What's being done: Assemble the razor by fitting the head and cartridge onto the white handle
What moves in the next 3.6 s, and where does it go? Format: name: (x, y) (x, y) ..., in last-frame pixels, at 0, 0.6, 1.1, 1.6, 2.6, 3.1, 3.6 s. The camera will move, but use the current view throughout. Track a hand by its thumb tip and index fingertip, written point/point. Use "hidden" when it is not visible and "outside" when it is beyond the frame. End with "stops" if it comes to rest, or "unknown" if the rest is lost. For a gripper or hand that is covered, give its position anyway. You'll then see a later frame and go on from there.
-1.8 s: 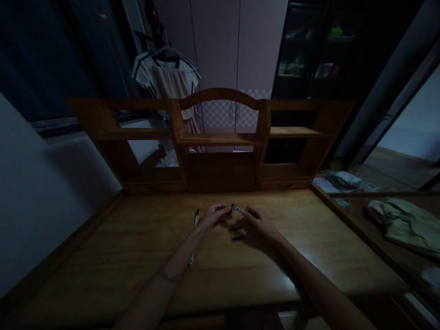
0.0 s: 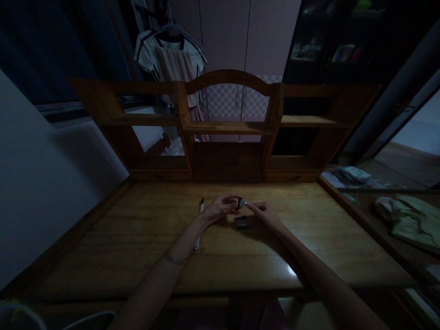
right hand: (248, 205)/(247, 215) (248, 207)/(252, 218) (248, 207)/(255, 217) (248, 207)/(257, 217) (247, 208)/(255, 219) (247, 207)/(252, 218) (251, 203)/(252, 215)

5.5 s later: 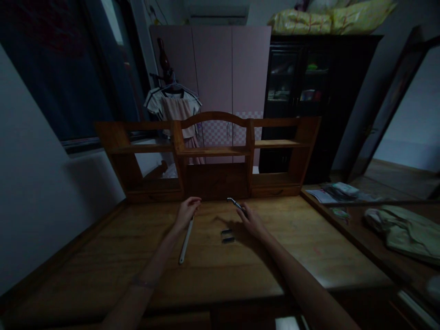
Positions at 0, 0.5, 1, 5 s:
black and silver razor handle: (238, 206) (242, 207) (266, 219) (319, 233)
white toothbrush: (187, 237) (190, 236) (222, 236) (292, 239)
dark razor head cartridge: (229, 198) (235, 195) (255, 212) (305, 218)
left hand: (202, 203)/(201, 201) (195, 238)/(199, 228) (228, 241)/(230, 229) (208, 208)/(208, 213)
right hand: (239, 210)/(238, 211) (241, 211)/(240, 211) (266, 222)/(269, 229) (327, 224)/(321, 220)

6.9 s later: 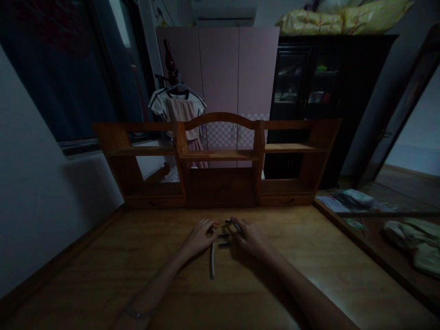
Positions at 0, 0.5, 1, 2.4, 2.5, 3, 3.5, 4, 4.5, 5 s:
black and silver razor handle: (238, 228) (237, 233) (236, 234) (239, 237) stops
white toothbrush: (213, 252) (204, 251) (204, 247) stops
left hand: (215, 233)/(219, 226) (215, 233)/(219, 234) (213, 229)/(216, 228) (223, 250)/(222, 235) (222, 250)/(222, 234) (221, 254)/(223, 237) (219, 234)/(219, 231) (216, 229)/(213, 231) (220, 237)/(221, 236) (219, 236)/(221, 236)

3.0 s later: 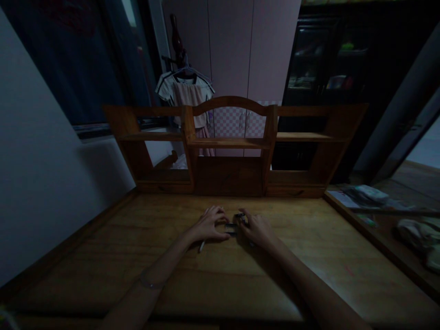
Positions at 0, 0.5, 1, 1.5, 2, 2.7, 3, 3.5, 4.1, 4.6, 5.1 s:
left hand: (228, 238)/(230, 223) (226, 220)/(226, 217) (222, 215)/(220, 217) (226, 223)/(228, 222) (226, 222)/(227, 221) (226, 222)/(227, 221) (226, 221)/(227, 221) (225, 218)/(226, 219) (223, 212)/(219, 218) (219, 206)/(216, 212) (215, 204)/(216, 201)
right hand: (240, 220)/(241, 210) (240, 221)/(241, 210) (240, 223)/(239, 211) (240, 222)/(237, 212) (240, 224)/(237, 211) (240, 224)/(237, 212) (240, 224)/(237, 213) (240, 226)/(237, 212) (239, 224)/(240, 213) (239, 224)/(242, 220) (240, 223)/(246, 211)

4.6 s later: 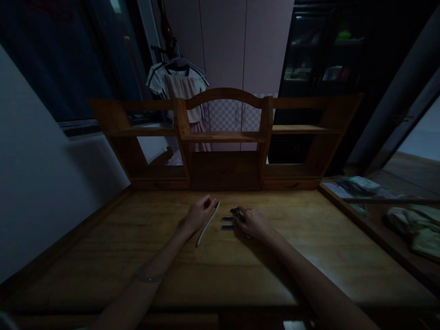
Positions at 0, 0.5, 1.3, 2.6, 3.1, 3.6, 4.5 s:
black and silver razor handle: (241, 218) (242, 217) (243, 217) (239, 205) stops
dark razor head cartridge: (234, 210) (236, 209) (235, 210) (230, 197) (231, 199) stops
left hand: (215, 201)/(212, 206) (211, 199)/(212, 195) (219, 203)/(223, 199) (226, 196)/(230, 199) (230, 199)/(233, 201) (231, 201)/(233, 205) (230, 200)/(233, 201)
right hand: (236, 217)/(239, 214) (237, 216)/(242, 204) (237, 217)/(243, 215) (243, 210)/(239, 206) (243, 211)/(238, 206) (242, 211)/(240, 208) (239, 209)/(241, 210)

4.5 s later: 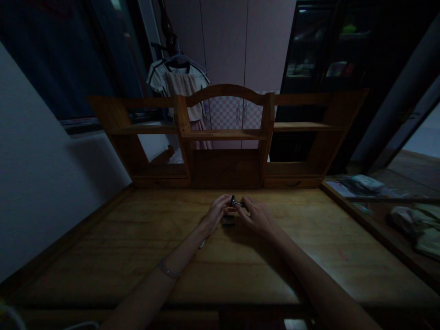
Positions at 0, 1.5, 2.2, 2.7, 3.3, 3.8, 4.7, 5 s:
black and silver razor handle: (241, 205) (244, 205) (247, 201) (255, 197) (255, 198) (256, 199) (248, 197) (250, 195)
white toothbrush: (208, 230) (208, 230) (208, 230) (208, 230) (208, 230) (211, 229) (212, 184) (211, 184)
dark razor head cartridge: (233, 200) (235, 200) (230, 197) (231, 214) (230, 216) stops
left hand: (231, 198)/(234, 199) (233, 201)/(237, 201) (229, 197)/(230, 199) (232, 213)/(230, 213) (230, 218)/(229, 216) (226, 213)/(224, 205) (213, 190)/(214, 189) (213, 193)/(215, 186)
right hand: (240, 207)/(242, 208) (239, 202)/(242, 212) (246, 197)/(247, 207) (252, 194)/(251, 203) (253, 194)/(252, 203) (253, 196)/(253, 204) (246, 199)/(246, 201) (247, 197)/(246, 201)

